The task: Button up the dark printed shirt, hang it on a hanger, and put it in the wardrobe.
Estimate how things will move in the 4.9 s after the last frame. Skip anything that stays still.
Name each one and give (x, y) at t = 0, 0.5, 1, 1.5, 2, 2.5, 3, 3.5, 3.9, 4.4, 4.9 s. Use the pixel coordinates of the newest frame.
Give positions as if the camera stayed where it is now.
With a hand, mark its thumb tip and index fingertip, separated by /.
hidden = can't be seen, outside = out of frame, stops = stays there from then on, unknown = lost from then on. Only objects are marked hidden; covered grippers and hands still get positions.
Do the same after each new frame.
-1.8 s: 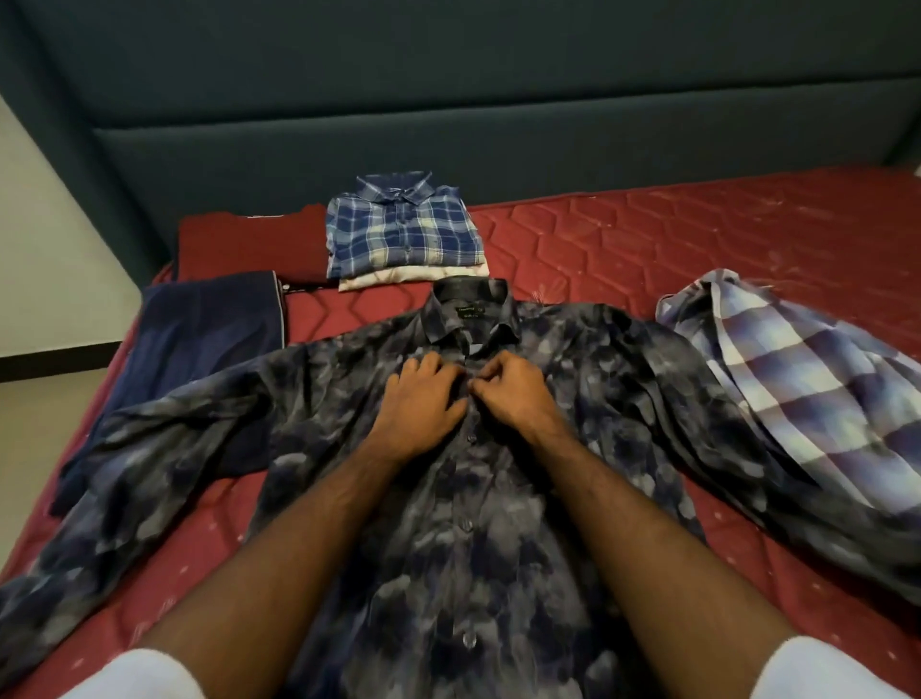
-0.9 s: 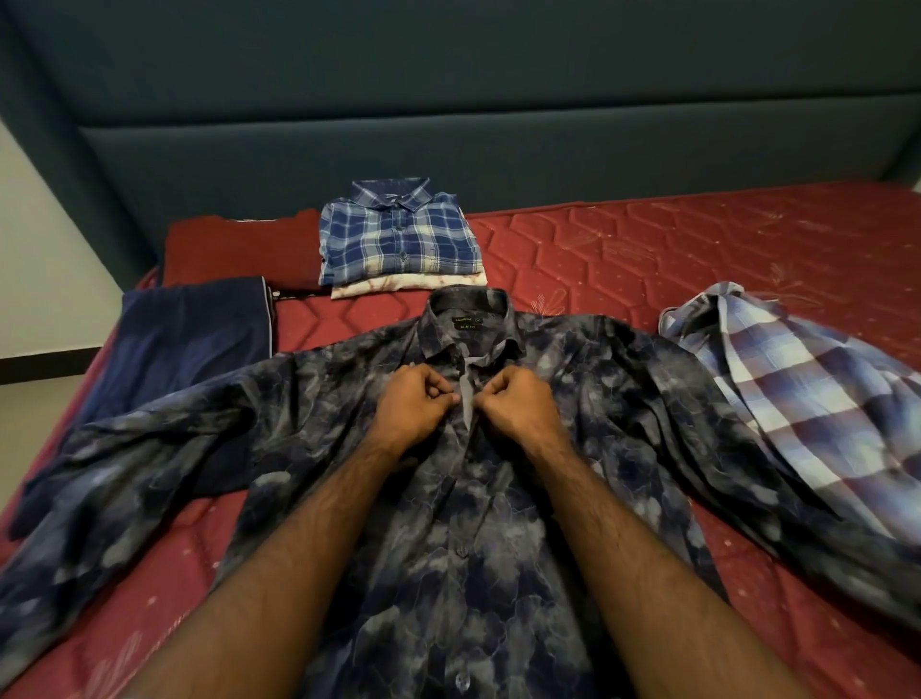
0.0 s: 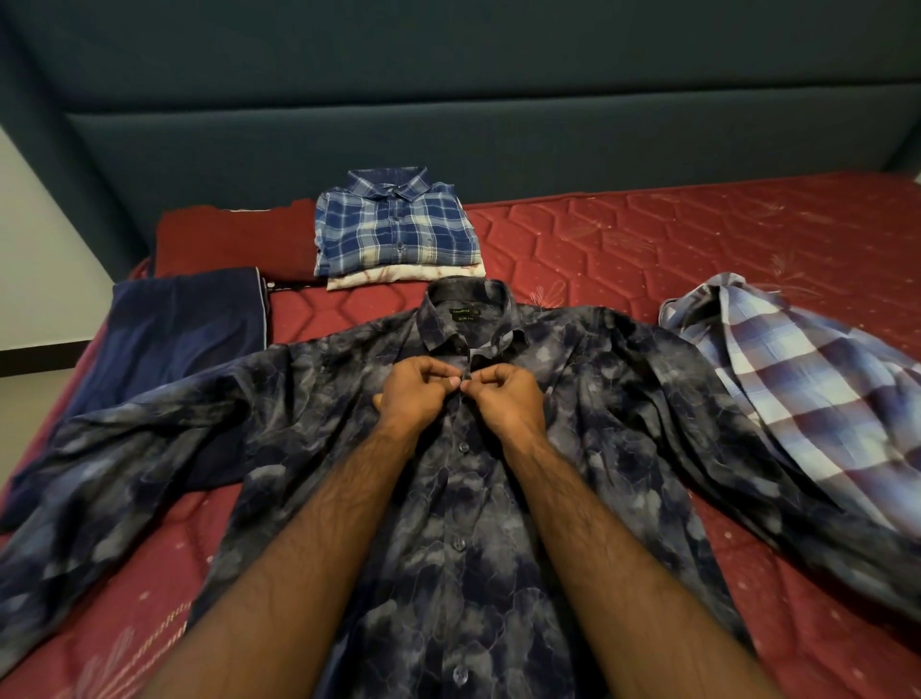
dark printed shirt: (460, 519) (459, 520) (457, 522) (458, 521) (457, 523) (481, 507) (460, 514) (458, 564) (467, 587) (420, 696) (448, 680)
left hand: (463, 378)/(462, 368) (460, 373)/(456, 376) (464, 372)/(462, 369) (449, 371)/(444, 377) (446, 375)/(432, 370) (433, 363)/(406, 334) (389, 392)/(388, 363) (214, 473)/(212, 405) (26, 547)/(7, 506) outside outside
right hand: (461, 381)/(469, 382) (466, 381)/(467, 380) (462, 384)/(466, 385) (455, 382)/(466, 388) (469, 378)/(469, 385) (539, 362)/(534, 328) (498, 389)/(508, 348) (417, 472)/(438, 414) (244, 650)/(254, 552) (175, 655)/(185, 628) outside/(147, 686)

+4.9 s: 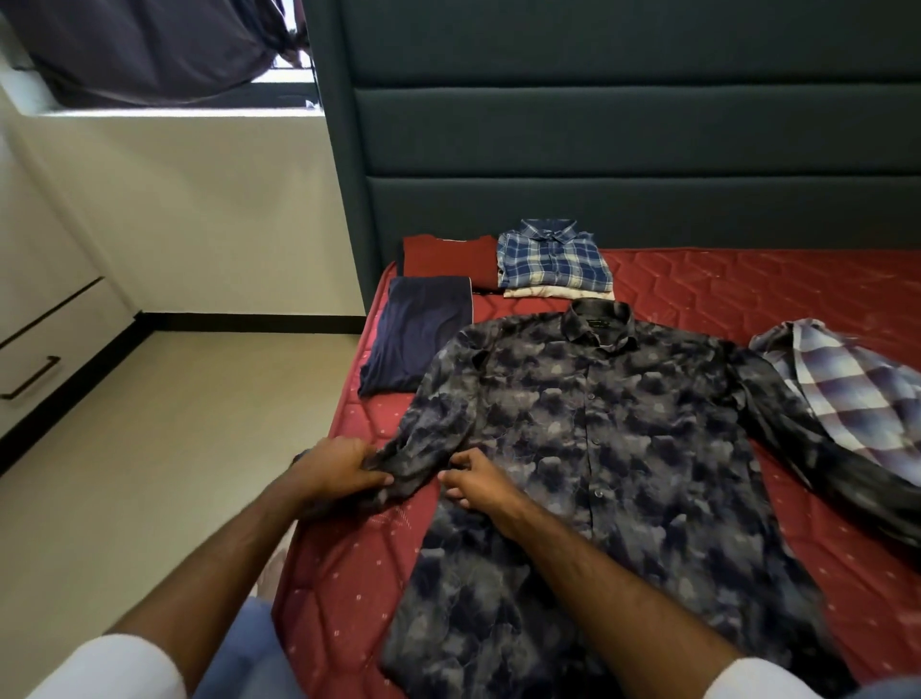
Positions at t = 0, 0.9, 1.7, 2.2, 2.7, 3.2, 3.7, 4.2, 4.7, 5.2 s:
dark printed shirt: (597, 483) (594, 498) (592, 496) (597, 496) (598, 499) (601, 491) (588, 482) (588, 477) (594, 487) (582, 469)
left hand: (397, 484)/(364, 476) (389, 484)/(384, 474) (332, 524)/(323, 507) (362, 471)/(361, 450) (433, 479)/(453, 440) (471, 449)/(481, 447) (489, 385)/(491, 370) (459, 397)/(455, 363) (581, 422)/(596, 406) (589, 376)/(567, 354)
right hand: (436, 471)/(447, 461) (379, 571)/(385, 562) (380, 573)/(378, 549) (399, 474)/(411, 477) (462, 366)/(423, 390) (525, 513)/(515, 508) (529, 372)/(541, 362) (544, 347)/(542, 331) (729, 413)/(741, 392) (674, 380)/(676, 363)

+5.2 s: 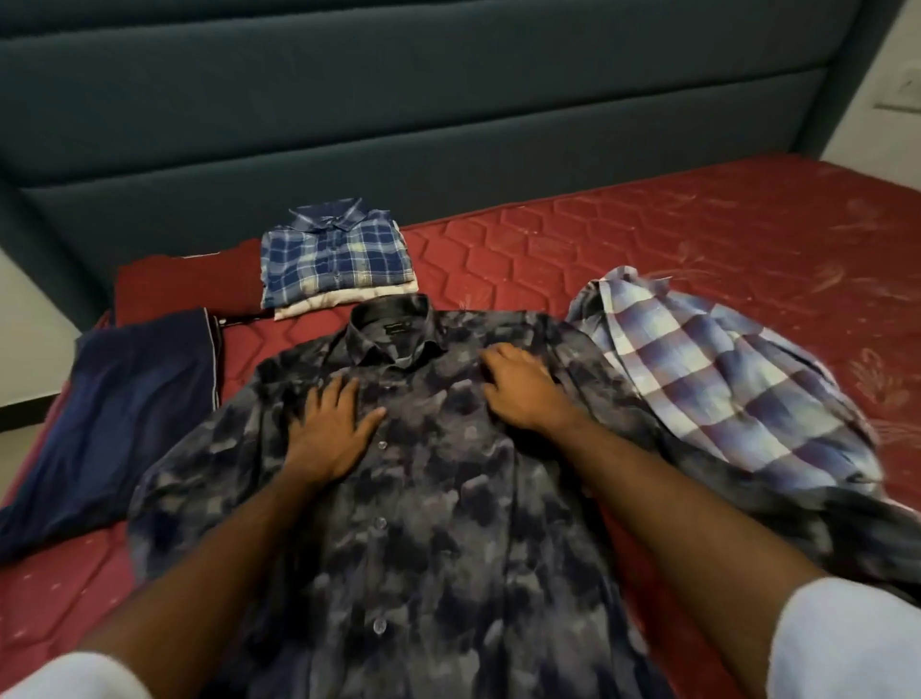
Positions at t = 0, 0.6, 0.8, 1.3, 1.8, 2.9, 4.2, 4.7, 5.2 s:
dark printed shirt: (417, 519) (408, 498) (415, 492) (416, 500) (398, 542) (70, 484) hidden hidden hidden
left hand: (381, 409)/(356, 382) (333, 362)/(304, 335) (336, 364)/(306, 332) (354, 395)/(349, 361) outside/(312, 659) outside unknown
right hand: (483, 386)/(487, 360) (460, 336)/(483, 312) (467, 310)/(484, 313) (465, 387)/(453, 363) (470, 600)/(446, 538) outside unknown

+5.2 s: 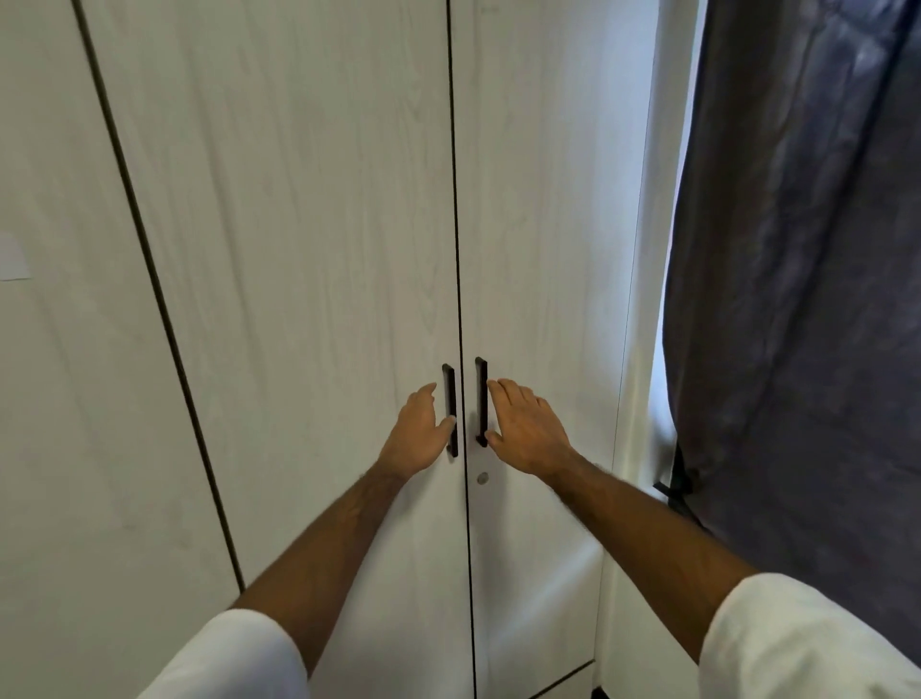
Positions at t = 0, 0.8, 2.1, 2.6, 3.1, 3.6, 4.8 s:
pale wood wardrobe door: (309, 317) (322, 303) (89, 269) (197, 556) stops
pale wood wardrobe door with keyhole: (547, 303) (547, 303) (547, 303) (547, 303) (547, 303) (559, 308) (695, 328)
left hand: (450, 422)/(430, 389) (476, 386)/(470, 407) outside (91, 645)/(110, 605) (408, 423)/(411, 400) (476, 361)/(455, 328) (823, 359)/(770, 293)
right hand: (486, 431)/(493, 380) (481, 363)/(470, 349) outside (60, 606)/(61, 509) (476, 422)/(476, 384) (482, 382)/(483, 372) (756, 422)/(770, 393)

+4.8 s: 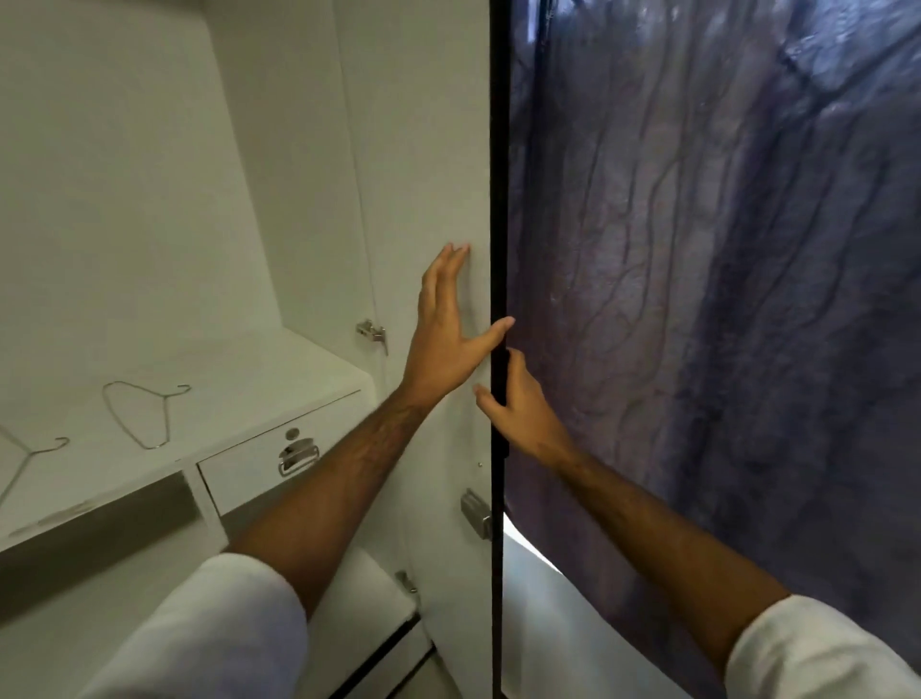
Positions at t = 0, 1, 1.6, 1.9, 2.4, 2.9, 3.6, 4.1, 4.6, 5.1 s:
pale wood wardrobe door with keyhole: (439, 288) (468, 283) (472, 338) stops
wire hanger: (144, 411) (144, 411) (144, 411) (144, 411) (144, 411) (162, 410) (219, 418) (380, 591) outside outside
left hand: (509, 317)/(460, 249) (497, 359)/(484, 315) (212, 449)/(197, 420) (144, 462)/(132, 446) (166, 446)/(163, 439) (171, 440)/(165, 443) (162, 417)/(196, 426) (342, 579)/(354, 590) outside outside
right hand: (472, 387)/(488, 353) (509, 408)/(510, 346) (280, 442)/(268, 394) (187, 454)/(187, 423) (184, 413)/(190, 399) (192, 387)/(194, 387) (252, 378)/(244, 383) (423, 552)/(404, 571) outside outside

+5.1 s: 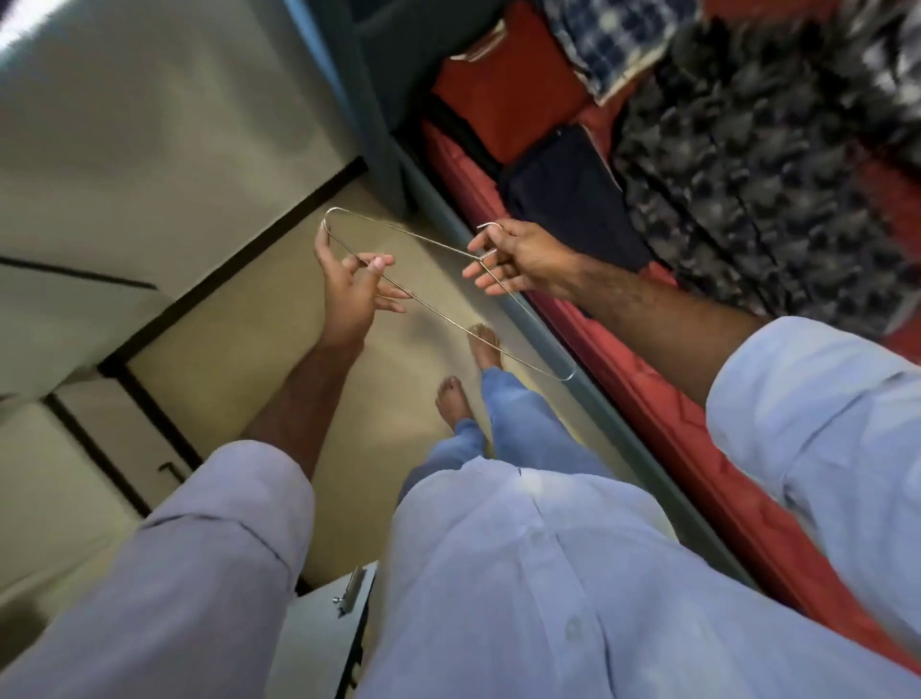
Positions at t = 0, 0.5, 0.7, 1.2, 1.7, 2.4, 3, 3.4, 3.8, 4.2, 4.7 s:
wire hanger: (453, 288) (641, 352) (702, 359) (730, 291) (681, 259) (748, 143) outside (748, 2) (720, 71) (712, 84) (740, 55)
left hand: (381, 263)/(334, 227) (586, 300)/(579, 280) (652, 314)/(641, 295) (679, 277)/(672, 264) (632, 261)/(625, 254) (682, 133)/(688, 124) (744, 114)/(729, 97) (738, 99)/(741, 104) (729, 99)/(733, 94) (710, 111)/(699, 106) (702, 80)/(673, 102)
right hand: (497, 230)/(482, 254) (664, 347)/(670, 340) (723, 349)/(731, 349) (742, 272)/(752, 273) (697, 235)/(693, 234) (760, 112)/(756, 115) outside outside (738, 29)/(724, 36) (715, 69)/(699, 67) (741, 37)/(733, 31)

